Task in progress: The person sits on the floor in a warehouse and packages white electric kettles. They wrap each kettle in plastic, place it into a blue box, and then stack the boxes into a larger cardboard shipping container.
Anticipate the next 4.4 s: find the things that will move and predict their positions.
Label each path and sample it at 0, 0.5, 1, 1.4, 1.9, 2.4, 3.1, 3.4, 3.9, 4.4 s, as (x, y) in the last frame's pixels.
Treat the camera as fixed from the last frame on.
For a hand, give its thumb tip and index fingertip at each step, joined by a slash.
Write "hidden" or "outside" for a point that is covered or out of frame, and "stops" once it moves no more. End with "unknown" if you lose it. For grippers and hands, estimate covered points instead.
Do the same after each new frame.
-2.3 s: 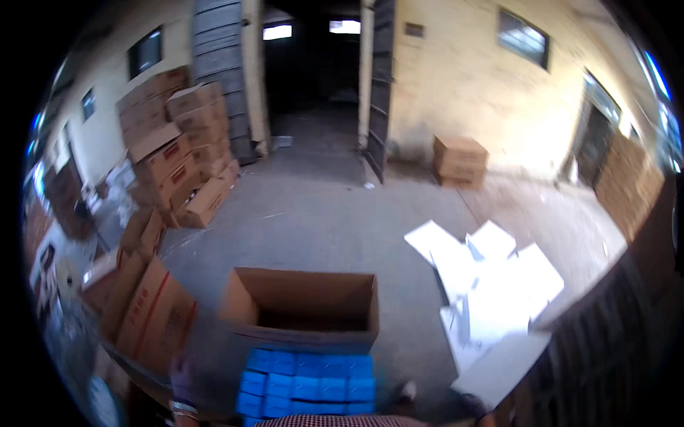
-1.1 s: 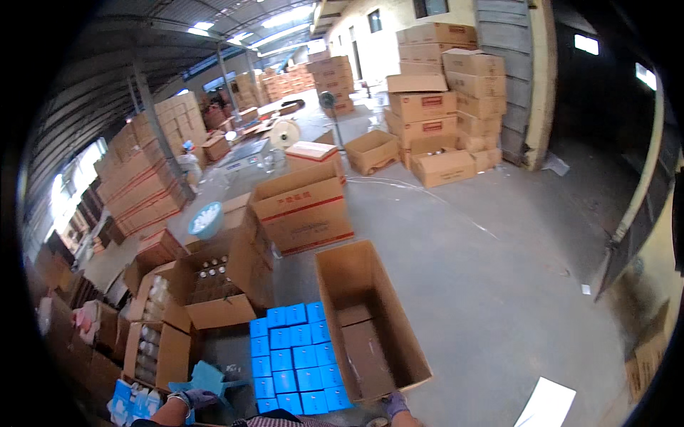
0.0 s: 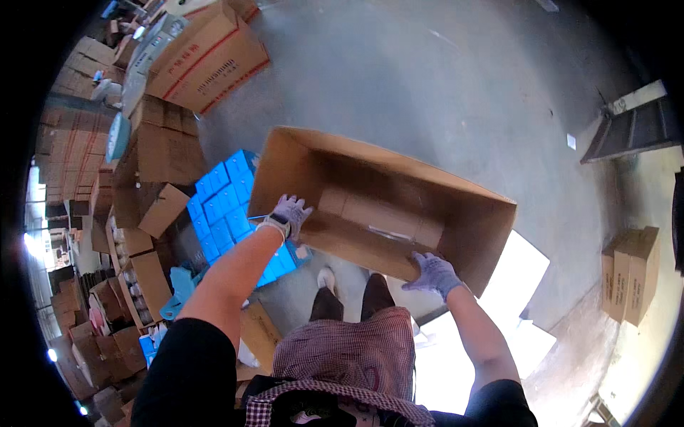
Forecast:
large open cardboard carton with red stripes: (379, 213) (378, 215) (375, 213) (370, 215) (382, 211) (383, 209) (395, 189) stops
bunch of six blue boxes: (262, 254) (262, 254) (262, 254) (262, 254) (262, 254) (262, 254) (264, 258) (267, 258) (273, 259) (286, 258)
left hand: (299, 243)/(310, 210) (311, 249)/(319, 242) (326, 283)/(330, 250) (316, 253)/(326, 222) (326, 232)/(328, 231) (316, 252)/(310, 233) (245, 263)/(232, 265) (242, 263)/(235, 266) (243, 270)/(239, 260) (260, 277)/(258, 267)
right hand: (409, 284)/(416, 254) (410, 284)/(407, 267) (390, 301)/(398, 272) (405, 277)/(411, 245) (418, 263)/(416, 252) (360, 268)/(368, 245) (291, 237)/(305, 236) (300, 237)/(312, 239) (307, 229)/(307, 235) (310, 222)/(310, 229)

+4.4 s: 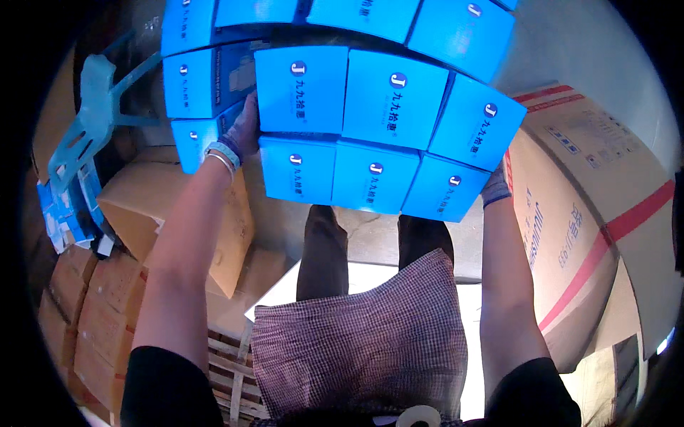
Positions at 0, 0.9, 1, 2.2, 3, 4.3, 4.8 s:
bunch of six blue boxes: (383, 142) (384, 144) (378, 144) (318, 417) (546, 275) (569, 267) (619, 402)
left hand: (273, 129)/(275, 100) (258, 108)/(270, 112) (249, 112)/(261, 114) unknown
right hand: (485, 128)/(459, 124) (491, 134)/(472, 131) (486, 131)/(467, 128) (521, 343)/(502, 320) (555, 302)/(546, 291) (565, 279)/(573, 275) unknown

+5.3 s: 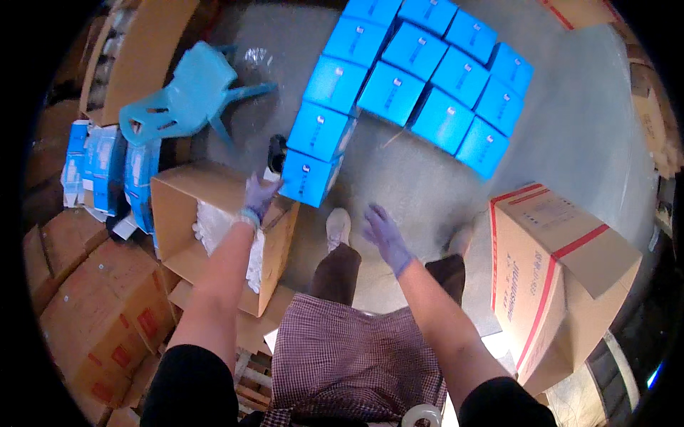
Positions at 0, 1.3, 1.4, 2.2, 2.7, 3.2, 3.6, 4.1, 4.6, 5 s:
pair of blue boxes: (313, 155) (569, 200) (571, 185) (517, 154) (521, 153) (520, 151) (527, 163) (528, 157) (527, 157) (529, 169)
pair of blue boxes: (492, 126) (492, 126) (492, 126) (492, 126) (492, 126) (494, 126) (506, 132) (494, 126) (494, 127) (514, 139)
left hand: (284, 180)/(264, 167) (532, 200)/(508, 177) (544, 180)/(523, 163) (464, 143)/(448, 128) (462, 130)/(448, 111) (481, 143)/(460, 108) (490, 148)/(472, 117) (476, 140)/(462, 116) (479, 140)/(458, 112) (488, 127)/(479, 130)
right hand: (369, 210)/(370, 204) (560, 220)/(554, 217) (569, 196)/(561, 195) (530, 151)/(521, 160) (533, 150)/(528, 152) (525, 153)/(519, 163) (532, 164)/(523, 172) (531, 158)/(523, 165) (529, 158)/(521, 164) (531, 168)/(524, 174)

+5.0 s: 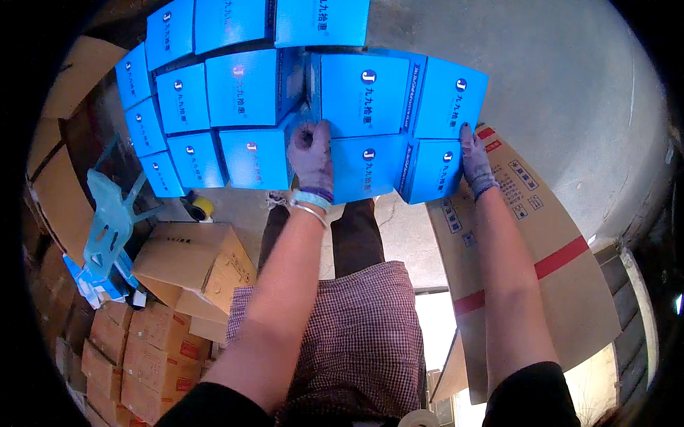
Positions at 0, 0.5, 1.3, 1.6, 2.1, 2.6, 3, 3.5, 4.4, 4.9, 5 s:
pair of blue boxes: (445, 136) (439, 134) (582, 393) (529, 421) (502, 376) (537, 340) (497, 270) (499, 232) stops
pair of blue boxes: (363, 133) (361, 133) hidden hidden (514, 395) (566, 377) (531, 305) (512, 222) (490, 190) stops
left hand: (328, 122)/(321, 128) (322, 103)/(311, 93) unknown
right hand: (456, 125)/(457, 126) (463, 120)/(441, 122) outside/(552, 417) outside/(487, 413) (516, 396)/(509, 361) (551, 369)/(534, 332) (524, 284)/(501, 265) (497, 256)/(509, 250) (501, 188)/(505, 159) (500, 181)/(500, 162) (503, 181)/(501, 163)

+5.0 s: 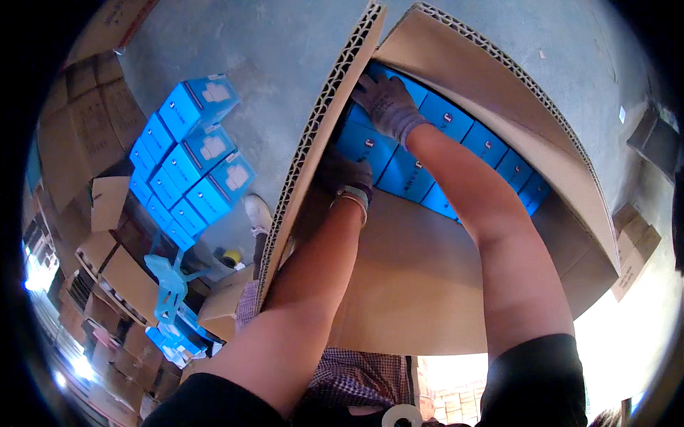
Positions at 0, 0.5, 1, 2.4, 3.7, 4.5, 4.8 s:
left hand: (361, 156)/(325, 142) (359, 158)/(326, 141) (364, 157)/(326, 139) (343, 135)/(302, 120) (340, 155)/(349, 134) (356, 152)/(342, 128) (369, 142)/(310, 135)
right hand: (372, 105)/(357, 93) (371, 109)/(361, 96) (370, 105)/(366, 98) (502, 228)/(516, 223) (488, 219)/(515, 222) (494, 220)/(524, 220) (489, 214)/(525, 213)

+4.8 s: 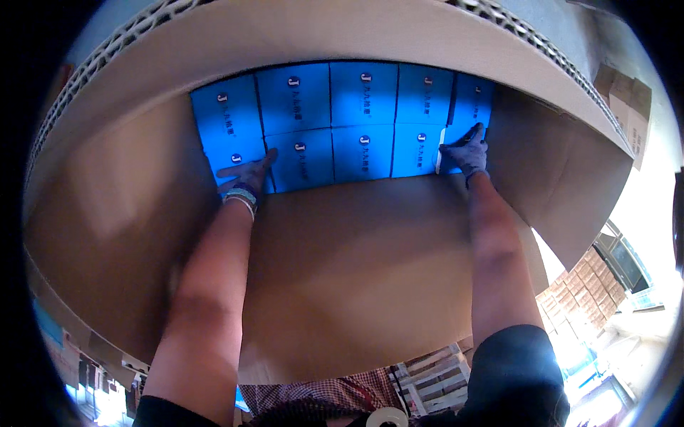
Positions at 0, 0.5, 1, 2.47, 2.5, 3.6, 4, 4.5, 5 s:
bunch of six blue boxes: (162, 281) (162, 281) (162, 281) (162, 281) (162, 281) (173, 274) (175, 268) (168, 271) (178, 255)
left hand: (268, 150)/(217, 177) (270, 148)/(221, 185) (271, 155)/(235, 172) (184, 380)/(174, 361) (177, 351)/(173, 334) (173, 297)/(178, 285) (186, 300)/(195, 289) (175, 297)/(185, 288) unknown
right hand: (441, 148)/(484, 125) (442, 146)/(463, 115) (451, 142)/(467, 125) (171, 413)/(147, 389) (167, 413)/(145, 391) (169, 215)/(182, 212) (183, 206)/(191, 208) (173, 211)/(180, 211) (164, 207)/(170, 210)

